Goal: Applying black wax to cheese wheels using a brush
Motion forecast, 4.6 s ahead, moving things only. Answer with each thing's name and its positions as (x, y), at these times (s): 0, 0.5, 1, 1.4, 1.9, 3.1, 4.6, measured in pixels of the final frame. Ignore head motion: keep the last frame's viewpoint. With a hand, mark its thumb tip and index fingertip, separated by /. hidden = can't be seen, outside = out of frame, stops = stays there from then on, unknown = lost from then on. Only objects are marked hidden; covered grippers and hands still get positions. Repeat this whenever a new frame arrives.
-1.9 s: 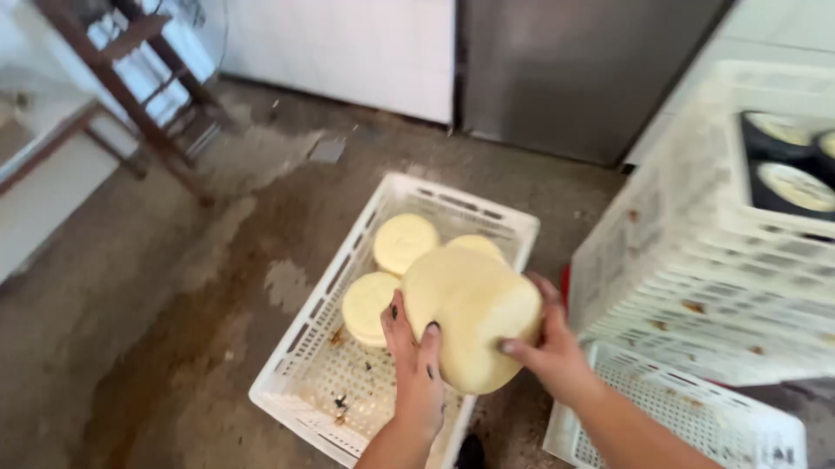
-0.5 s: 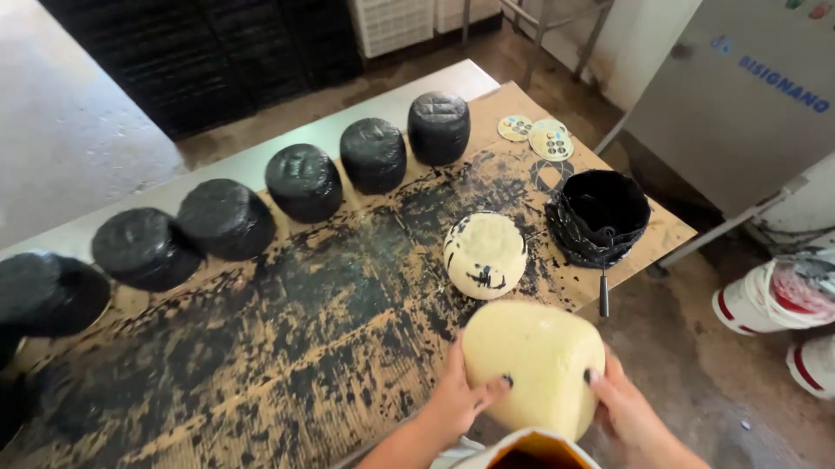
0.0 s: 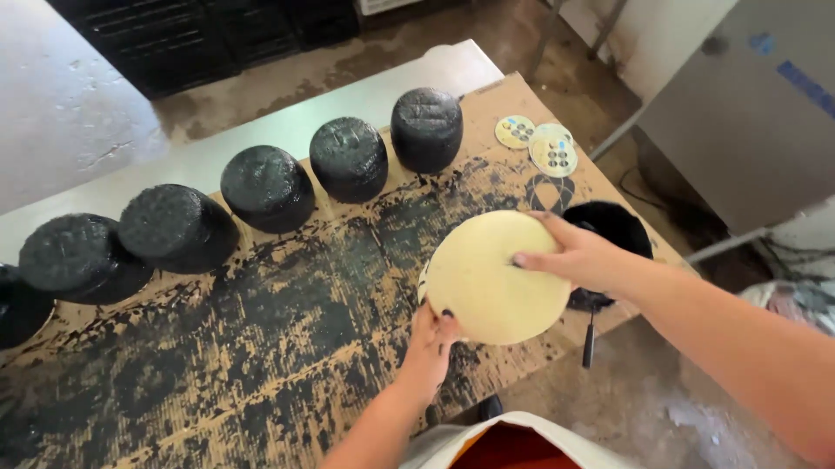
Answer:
pale yellow cheese wheel: (498, 278) (464, 273) (467, 272) (472, 268) stops
small black paint roller: (592, 317) (592, 317) (592, 317) (582, 313) (574, 316) (586, 263) (613, 267)
left hand: (450, 316)/(442, 288) (415, 319)/(430, 325) (479, 341)/(414, 260) (501, 321)/(464, 251) (516, 315)/(471, 258) (520, 316)/(462, 258) (517, 318)/(463, 264)
right hand: (514, 255)/(520, 213) (492, 241)/(485, 203) (603, 339)/(617, 328) (582, 340)/(586, 335) (573, 341)/(575, 332) (608, 265)/(614, 263) (652, 280)/(644, 272)

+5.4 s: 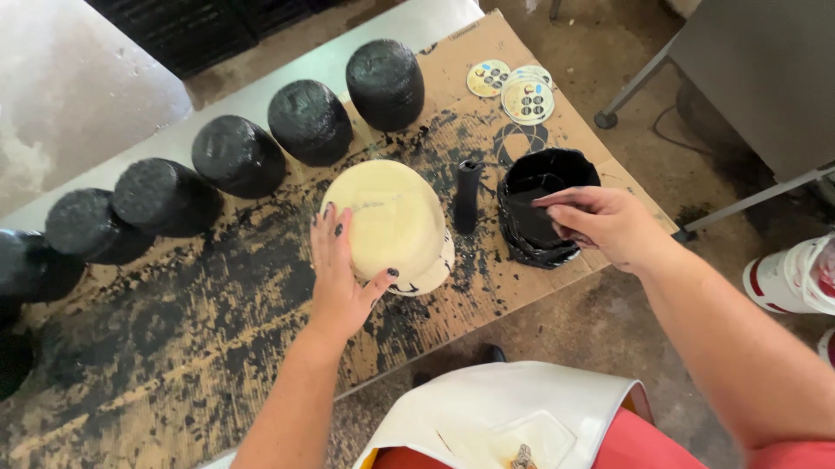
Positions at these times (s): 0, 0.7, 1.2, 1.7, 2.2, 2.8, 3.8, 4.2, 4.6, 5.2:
small black paint roller: (498, 198) (441, 227) (444, 174) (408, 246) (375, 175) (457, 258) (460, 262) (462, 247) (454, 213) (462, 248)
left hand: (398, 270)/(348, 211) (307, 337)/(294, 293) (322, 334)/(311, 292) (308, 344)/(297, 302) (316, 340)/(307, 293) (327, 261)/(311, 216) (344, 261)/(339, 221) (341, 263)/(330, 259) (355, 253)/(318, 246) (358, 257)/(317, 231)
right hand: (553, 214)/(541, 201) (497, 239)/(487, 228) (478, 193)/(471, 182) (456, 270)/(444, 254) (410, 196)/(405, 181) (483, 299)/(486, 285) (493, 289)/(480, 279) (495, 271)/(485, 259) (481, 240)/(471, 227) (498, 274)/(483, 268)

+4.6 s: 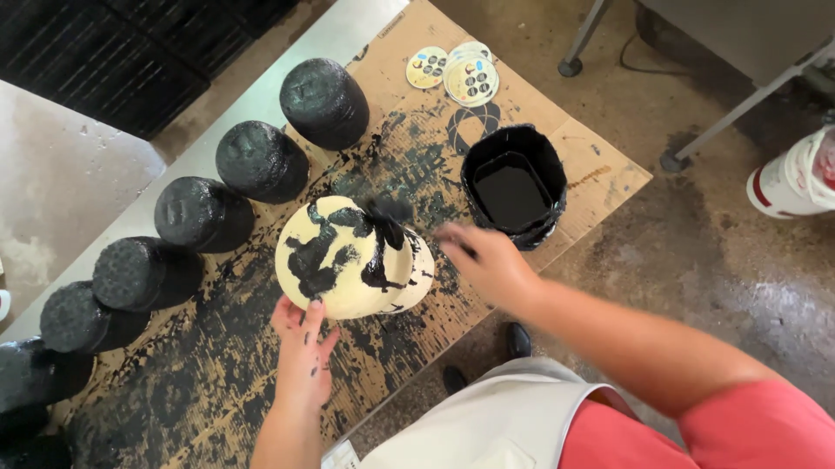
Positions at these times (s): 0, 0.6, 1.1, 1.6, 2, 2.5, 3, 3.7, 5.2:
small black paint roller: (412, 225) (436, 254) (440, 263) (442, 261) (426, 243) (407, 254) (358, 197) (428, 236) (419, 230)
left hand: (319, 297)/(289, 292) (321, 302)/(284, 277) (320, 305)/(292, 278) (342, 303)/(310, 305) (340, 303)/(308, 304) (342, 300)/(308, 300) (345, 299)/(303, 304) (348, 322)/(284, 272) (378, 301)/(318, 312)
right hand: (446, 247)/(435, 234) (477, 273)/(463, 268) (478, 282)/(464, 276) (481, 282)/(463, 275) (464, 270)/(447, 250) (452, 285)/(432, 260) (391, 199)/(394, 195) (455, 272)/(464, 285) (445, 245)/(430, 258)

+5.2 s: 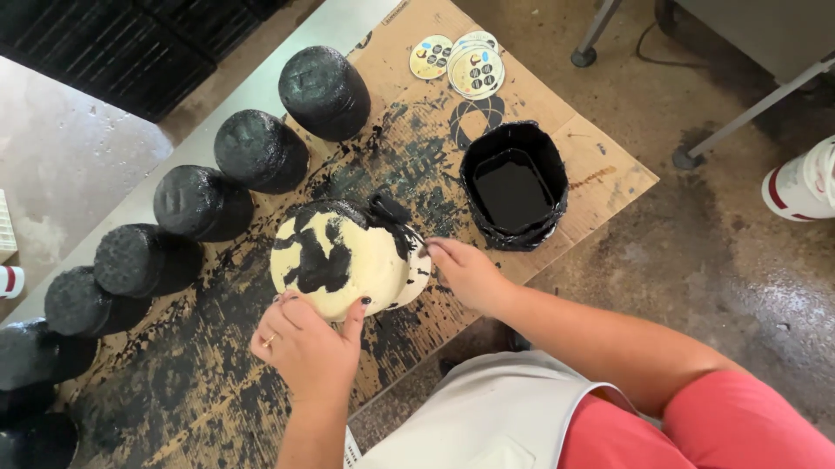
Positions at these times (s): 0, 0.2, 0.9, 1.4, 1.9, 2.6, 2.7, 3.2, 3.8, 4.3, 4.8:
small black paint roller: (408, 229) (419, 266) (368, 223) (411, 243) (418, 249) (418, 250) (417, 277) (421, 288) (399, 265) (405, 284) (412, 269)
left hand: (361, 303)/(302, 311) (357, 297)/(299, 306) (356, 308)/(294, 305) (336, 319)/(298, 307) (325, 325)/(284, 296) (336, 328)/(296, 299) (335, 328)/(295, 302) (342, 326)/(299, 302) (356, 316)/(310, 299) (362, 306)/(311, 293) (362, 307)/(309, 295)
right hand: (434, 246)/(419, 257) (459, 296)/(443, 286) (411, 257)/(404, 236) (442, 275)/(438, 260) (444, 272)/(426, 273) (441, 275)/(425, 275) (453, 307)/(435, 319) (448, 317)/(434, 314) (441, 295)/(430, 284) (451, 305)/(443, 293) (452, 290)/(441, 286)

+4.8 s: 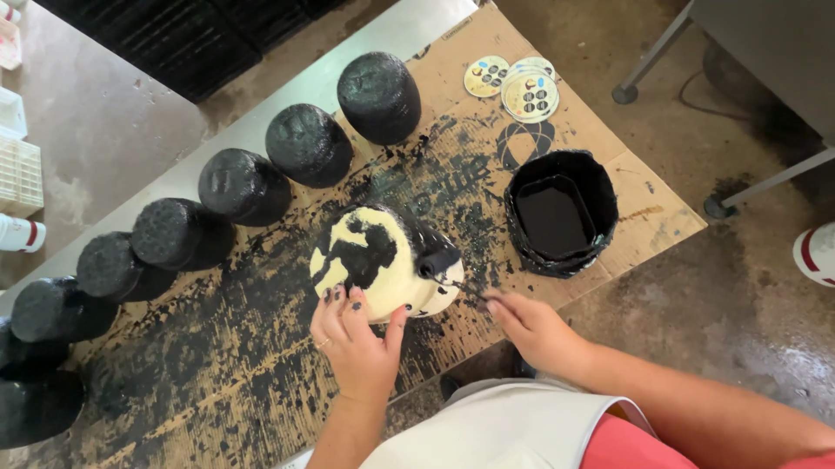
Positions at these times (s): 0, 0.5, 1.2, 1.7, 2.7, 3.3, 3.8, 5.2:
small black paint roller: (454, 281) (457, 282) (460, 302) (460, 294) (450, 290) (450, 246) (442, 255) (568, 215)
left hand: (405, 312)/(354, 292) (404, 313)/(352, 294) (387, 320)/(355, 298) (400, 314)/(364, 298) (401, 317)/(366, 303) (402, 318)/(366, 298) (403, 322)/(363, 298) (397, 315)/(376, 292)
right hand: (493, 308)/(479, 302) (498, 308)/(486, 297) (487, 329)/(475, 331) (485, 318)/(487, 338) (484, 323)/(475, 305) (476, 266)/(463, 277) (466, 275)/(461, 287) (593, 223)/(601, 223)

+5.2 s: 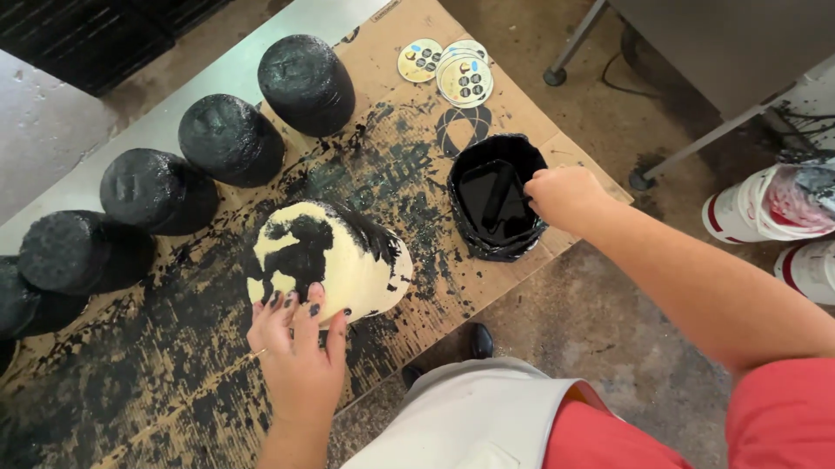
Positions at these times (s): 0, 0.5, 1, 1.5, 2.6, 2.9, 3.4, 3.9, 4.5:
small black paint roller: (509, 195) (502, 195) (515, 193) (508, 225) (350, 232) (374, 263) (388, 278) (404, 269) (395, 241)
left hand: (343, 315)/(318, 294) (342, 316)/(316, 294) (341, 317)/(317, 293) (344, 317)/(318, 295) (310, 359)/(290, 324) (285, 383)/(263, 349) (299, 385)/(277, 343) (142, 397)/(204, 333) (300, 389)/(287, 342)
right hand: (533, 202)/(540, 202) (528, 198)/(532, 201) (554, 196)/(548, 198) (546, 228)/(538, 229) (392, 258)/(383, 242) (423, 299)/(410, 274) (426, 318)/(420, 299) (442, 306)/(435, 288) (426, 283)/(422, 268)

